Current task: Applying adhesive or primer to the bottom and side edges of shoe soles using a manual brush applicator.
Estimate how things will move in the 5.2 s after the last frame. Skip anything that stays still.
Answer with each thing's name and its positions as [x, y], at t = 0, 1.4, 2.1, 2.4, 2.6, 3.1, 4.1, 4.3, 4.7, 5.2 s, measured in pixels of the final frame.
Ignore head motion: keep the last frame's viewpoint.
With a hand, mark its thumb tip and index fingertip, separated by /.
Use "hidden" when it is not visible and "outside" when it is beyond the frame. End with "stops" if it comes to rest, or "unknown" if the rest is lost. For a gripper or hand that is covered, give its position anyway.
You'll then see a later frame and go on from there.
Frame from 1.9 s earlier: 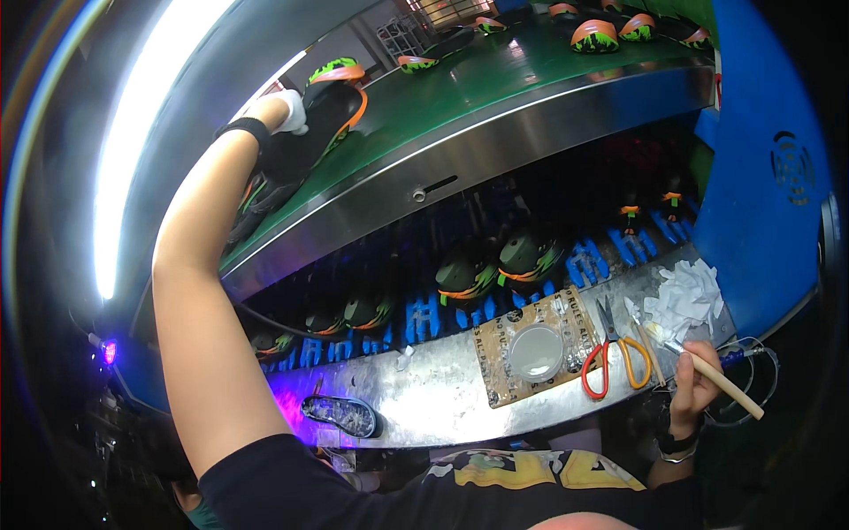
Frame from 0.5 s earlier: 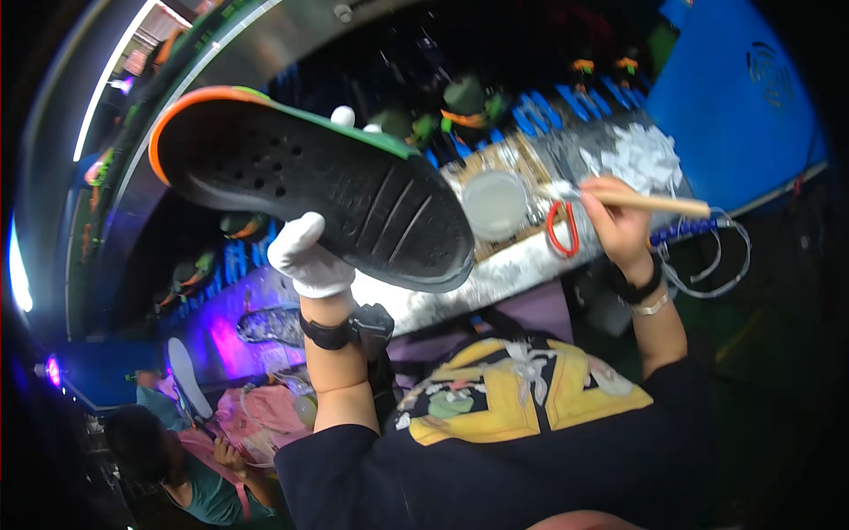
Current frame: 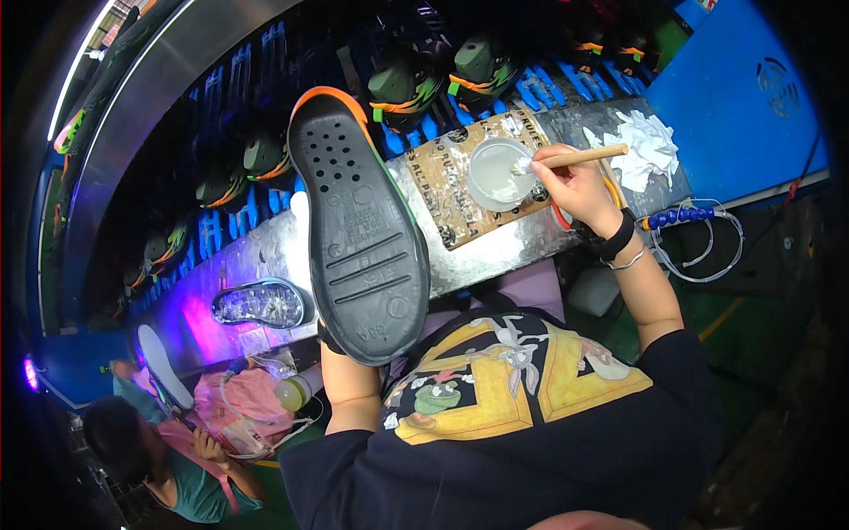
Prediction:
wooden-handled glue brush: [573, 158] [581, 140] [580, 150] [604, 198] [611, 228] [606, 124] [672, 223] [678, 228] [675, 193] [688, 196]
black sole with orange and green trim: [358, 228] [454, 273] [472, 258] [468, 242] [459, 231] [470, 251] hidden hidden hidden hidden
left hand: [309, 190]/[371, 152] [392, 189]/[422, 178] [436, 186]/[447, 172] [429, 159]/[453, 146] [418, 148]/[439, 134] [433, 169]/[448, 150] unknown
right hand: [536, 168]/[536, 164] [529, 148]/[527, 141] [520, 158]/[520, 155] [535, 214]/[533, 211] [544, 244]/[542, 242] [554, 119]/[552, 115] [647, 211]/[643, 205] [659, 218]/[655, 210] [653, 186]/[650, 181] [665, 183]/[662, 181]

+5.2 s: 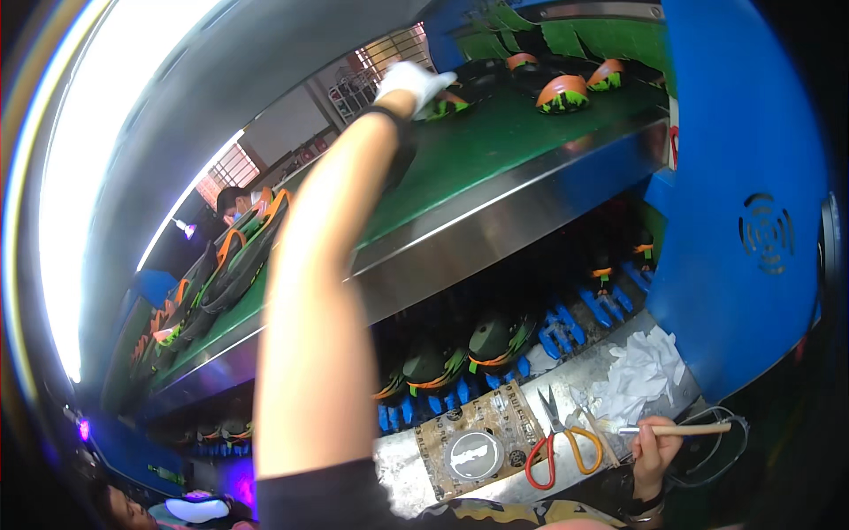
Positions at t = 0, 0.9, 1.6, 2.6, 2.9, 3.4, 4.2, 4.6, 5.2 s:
wooden-handled glue brush: [670, 429] [641, 443] [608, 469] [533, 447] [456, 477] [450, 475] [475, 485] [491, 435] [675, 497]
black sole with orange and green trim: [455, 97] [381, 135] [381, 135] hidden hidden hidden hidden hidden hidden
black sole with orange and green trim: [249, 254] [266, 235] [230, 333] [318, 439] [300, 409] [299, 419] [362, 429] [390, 440] [426, 145]
left hand: [458, 86]/[427, 88] [243, 272]/[244, 265] [233, 320]/[258, 309] [293, 453]/[334, 424] [304, 453]/[302, 404] [323, 435]/[299, 385] [343, 419]/[378, 399] [381, 441]/[407, 420] [415, 125]/[485, 138]
right hand: [645, 427]/[644, 424] [617, 446]/[615, 438] [583, 470]/[582, 463] [495, 450]/[495, 445] [424, 476]/[421, 471] [424, 482]/[421, 477] [435, 478]/[427, 475] [444, 422]/[442, 422] [663, 482]/[671, 468]

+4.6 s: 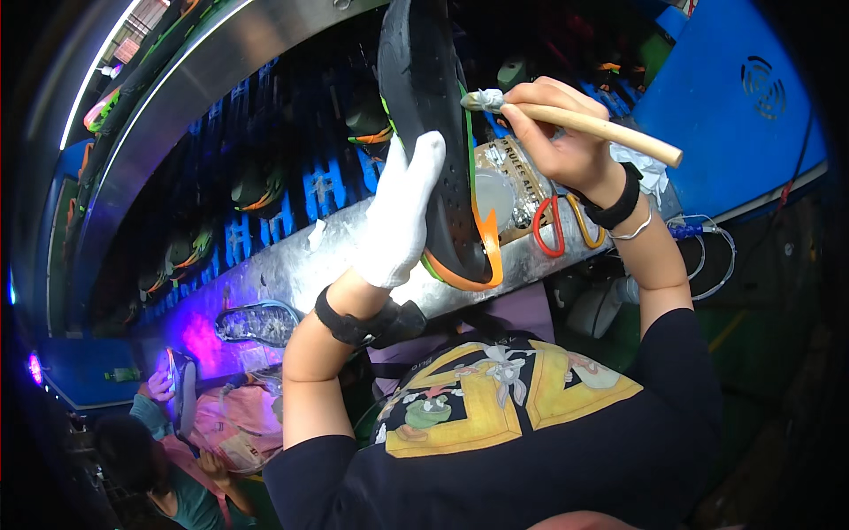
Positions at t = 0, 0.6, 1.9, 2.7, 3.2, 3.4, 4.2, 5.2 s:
wooden-handled glue brush: [577, 122] [711, 272] [633, 224] [589, 196] [546, 194] [570, 191] [535, 211] [553, 181]
black sole with orange and green trim: [438, 139] hidden outside hidden hidden hidden hidden hidden
black sole with orange and green trim: hidden hidden [145, 66] [268, 261] [307, 243] [283, 204] [330, 115] [397, 138]
right hand: [511, 111]/[514, 107] [700, 250]/[703, 238] [603, 213]/[603, 201] [544, 200]/[544, 194] [515, 207]/[515, 205] [523, 200]/[523, 195] [484, 233]/[482, 224] [487, 188]/[487, 184]

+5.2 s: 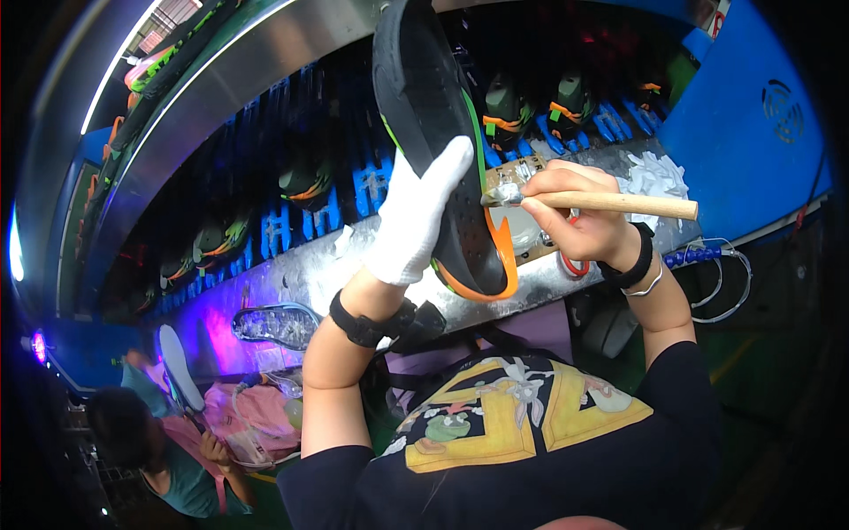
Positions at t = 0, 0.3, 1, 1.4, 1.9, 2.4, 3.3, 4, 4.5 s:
wooden-handled glue brush: [593, 200] [605, 155] [709, 281] [708, 233] [705, 212] [697, 213] [684, 199] [564, 190] [570, 188]
black sole with orange and green trim: [442, 148] [471, 167] outside outside outside outside hidden hidden hidden
black sole with orange and green trim: hidden hidden hidden outside outside outside outside [336, 308] [345, 304]
left hand: [464, 143]/[458, 125] [494, 160]/[495, 147] unknown
right hand: [530, 203]/[531, 200] [548, 145]/[553, 143] [692, 267]/[693, 256] [693, 223]/[692, 215] [688, 200]/[686, 192] [676, 202]/[676, 194] [654, 191]/[654, 180] [529, 206]/[531, 203] [529, 208]/[531, 204]

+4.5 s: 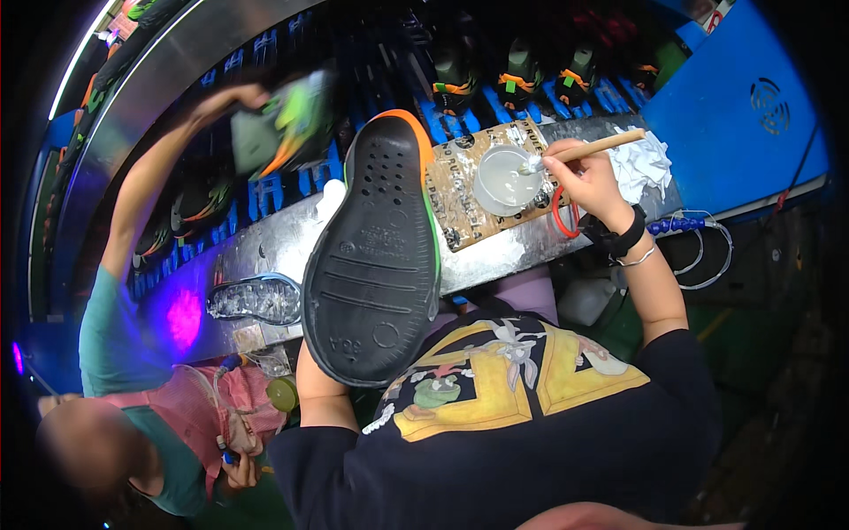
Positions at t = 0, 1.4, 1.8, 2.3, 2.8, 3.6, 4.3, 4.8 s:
wooden-handled glue brush: [584, 150] [573, 148] [578, 143] [601, 221] [595, 121] [660, 206] [660, 206] [682, 210]
black sole with orange and green trim: [374, 252] [461, 274] [473, 263] [462, 232] [461, 247] hidden hidden hidden
left hand: [343, 204]/[404, 187] [411, 199]/[429, 189] [432, 184]/[454, 168] [423, 152]/[442, 138] [424, 166]/[440, 147] unknown
right hand: [546, 165]/[546, 162] [524, 167]/[522, 163] [521, 149]/[520, 145] [535, 228]/[536, 229] [546, 128]/[544, 123] [637, 195]/[633, 185] [638, 197]/[635, 189] [661, 198]/[658, 193]

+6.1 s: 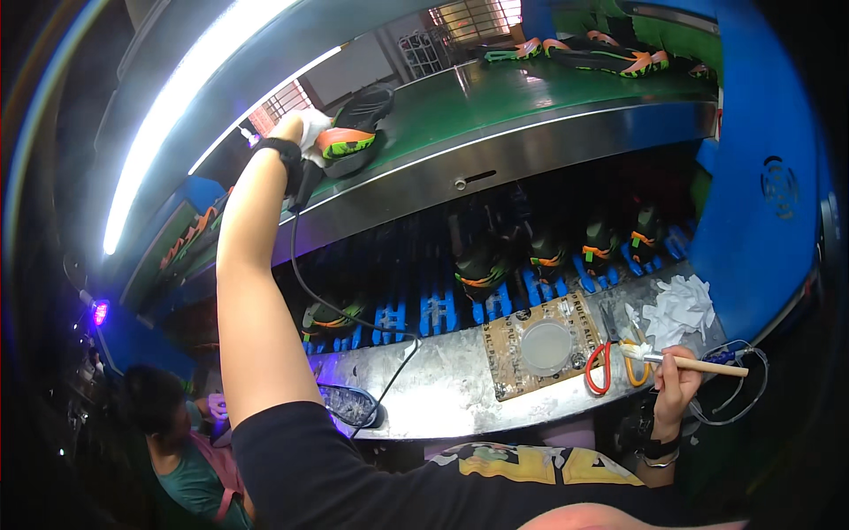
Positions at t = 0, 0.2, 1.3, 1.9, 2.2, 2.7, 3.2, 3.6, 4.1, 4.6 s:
wooden-handled glue brush: [686, 363] [686, 359] [567, 371] [605, 315] [608, 321] [611, 321] [543, 322] [534, 322] [549, 321] [549, 341]
black sole with orange and green trim: [354, 123] [334, 110] [399, 375] [397, 392] [416, 398] [423, 404] [444, 416] [453, 420] [461, 417] [469, 400]
left hand: [320, 152]/[324, 143] [311, 135]/[320, 132] [384, 387]/[390, 359] [397, 406]/[412, 384] [405, 416]/[423, 397] [422, 416]/[440, 399] [434, 386]/[449, 373] [445, 391]/[458, 381] [457, 369]/[472, 371] [465, 357]/[477, 341]
right hand: [669, 357]/[668, 351] [668, 355]/[666, 350] [542, 357]/[541, 339] [583, 315]/[579, 314] [579, 329]/[581, 326] [582, 330]/[583, 322] [516, 338]/[515, 331] [506, 337]/[503, 332] [522, 345]/[523, 341] [512, 354]/[513, 350]

